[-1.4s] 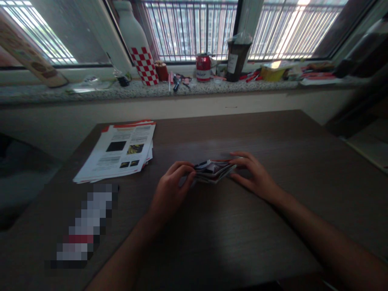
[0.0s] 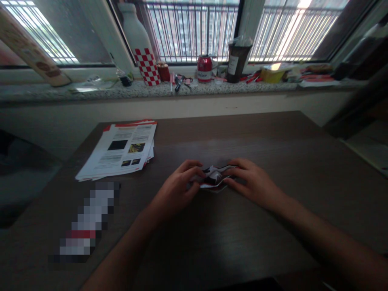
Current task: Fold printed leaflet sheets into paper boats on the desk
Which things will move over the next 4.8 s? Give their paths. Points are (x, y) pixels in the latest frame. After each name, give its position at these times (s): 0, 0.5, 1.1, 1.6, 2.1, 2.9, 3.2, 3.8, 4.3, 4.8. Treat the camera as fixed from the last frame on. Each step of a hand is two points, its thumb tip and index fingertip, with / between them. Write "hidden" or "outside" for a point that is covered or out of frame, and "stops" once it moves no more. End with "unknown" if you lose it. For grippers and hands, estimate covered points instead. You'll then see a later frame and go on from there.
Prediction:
folded paper boat: (214, 187) (219, 187) (219, 188) (217, 187) (216, 188) (217, 186) (217, 186) (219, 183) stops
left hand: (198, 181)/(206, 180) (216, 178)/(213, 177) (211, 177)/(211, 179) (200, 181)/(206, 169) (203, 179)/(207, 168) (204, 190)/(207, 171) (202, 193)/(206, 173) (199, 190)/(205, 172) (197, 181)/(203, 168) (197, 180)/(201, 166)
right hand: (226, 181)/(223, 177) (225, 184)/(221, 182) (227, 186)/(219, 175) (227, 185)/(219, 166) (225, 182)/(217, 167) (230, 184)/(225, 164) (231, 186)/(227, 169) (233, 179)/(227, 167) (232, 174)/(227, 162) (232, 182)/(226, 161)

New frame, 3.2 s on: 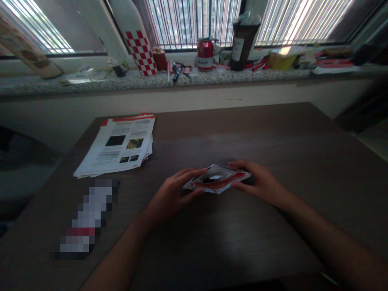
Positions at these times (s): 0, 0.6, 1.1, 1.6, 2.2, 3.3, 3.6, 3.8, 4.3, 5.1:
folded paper boat: (217, 175) (218, 173) (218, 170) (219, 168) (258, 130) (271, 129) stops
folded paper boat: (218, 189) (220, 186) (222, 183) (223, 183) (256, 135) (268, 136) stops
left hand: (202, 192)/(207, 171) (199, 188)/(206, 170) (197, 179)/(204, 165) (197, 178)/(201, 163) (194, 176)/(198, 162) (196, 178)/(201, 171) (195, 179)/(200, 173) (195, 178)/(200, 173) (158, 157)/(159, 150) (145, 157)/(144, 156)
right hand: (233, 184)/(229, 167) (235, 177)/(229, 164) (235, 172)/(229, 158) (235, 180)/(228, 158) (265, 142)/(270, 130) (252, 154)/(248, 139) (234, 171)/(226, 158) stops

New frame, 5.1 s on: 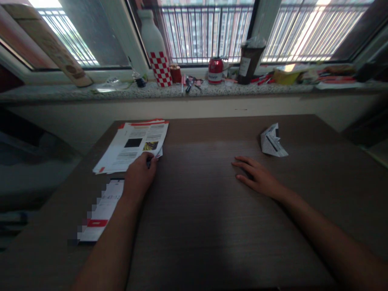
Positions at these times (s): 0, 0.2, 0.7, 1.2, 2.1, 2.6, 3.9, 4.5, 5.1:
printed leaflet sheet: (136, 146) (138, 145) (169, 148) (206, 158) (209, 162) (210, 162) (221, 161) stops
printed leaflet sheet: hidden hidden hidden hidden (214, 200) (216, 200) (219, 190) stops
left hand: (156, 158)/(155, 158) (154, 157)/(155, 157) (180, 166)/(182, 164) (210, 194)/(215, 184) (211, 196)/(215, 196) (212, 187)/(211, 189) (185, 172)/(184, 169) stops
right hand: (238, 177)/(232, 165) (238, 177)/(232, 165) (238, 177)/(232, 165) (236, 179)/(228, 166) (235, 184)/(226, 173) (229, 196)/(221, 184) (237, 172)/(238, 177) (238, 169)/(241, 176) (238, 168)/(241, 174)

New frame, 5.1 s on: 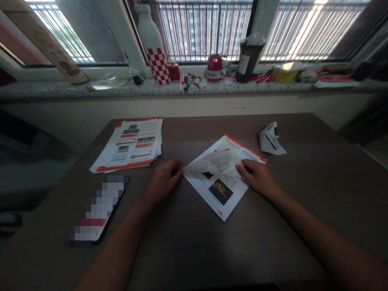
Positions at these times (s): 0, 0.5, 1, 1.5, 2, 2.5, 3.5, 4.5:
left hand: (182, 171)/(184, 167) (182, 171)/(183, 165) (182, 171)/(182, 166) (199, 180)/(206, 166) (205, 184)/(210, 167) (206, 192)/(217, 182) (203, 193)/(213, 187) (206, 188)/(209, 169)
right hand: (237, 166)/(240, 173) (237, 165)/(240, 172) (238, 163)/(240, 169) (238, 163)/(240, 169) (233, 174)/(225, 163) (230, 180)/(222, 164) (231, 176)/(225, 160) (225, 189)/(217, 171)

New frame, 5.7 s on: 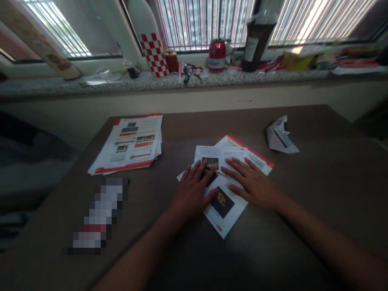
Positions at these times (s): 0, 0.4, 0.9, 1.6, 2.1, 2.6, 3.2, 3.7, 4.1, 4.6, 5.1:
printed leaflet sheet: (227, 157) (225, 157) (225, 158) (224, 159) (219, 155) (216, 157) (220, 157) (226, 154) (230, 152) stops
printed leaflet sheet: (224, 194) (221, 194) (221, 195) (220, 196) (219, 195) (218, 198) (216, 198) (217, 197) (217, 198) (215, 197) (214, 195)

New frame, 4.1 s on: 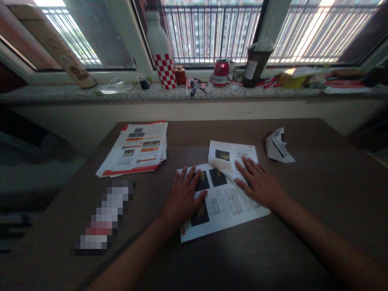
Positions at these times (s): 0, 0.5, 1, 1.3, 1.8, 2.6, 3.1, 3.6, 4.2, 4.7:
printed leaflet sheet: (234, 158) (236, 158) (237, 157) (239, 159) (244, 159) (250, 159) (253, 158) (247, 168) (243, 171) (243, 171)
printed leaflet sheet: (221, 201) (219, 201) (218, 199) (218, 197) (214, 201) (199, 207) (189, 209) (186, 201) (170, 166) (144, 147)
left hand: (204, 191)/(201, 172) (202, 192)/(199, 172) (196, 178)/(192, 165) (207, 190)/(207, 170) (202, 195)/(203, 174) (184, 202)/(186, 181) (177, 203)/(175, 184) (179, 197)/(171, 179) (155, 167)/(145, 155) (138, 150)/(122, 146)
right hand: (237, 181)/(235, 161) (238, 180)/(237, 160) (237, 181)/(224, 172) (234, 187)/(225, 171) (235, 184)/(228, 167) (242, 174)/(237, 161) (246, 171)/(242, 156) (244, 178)/(236, 164) (240, 183)/(232, 168) (239, 184)/(231, 168)

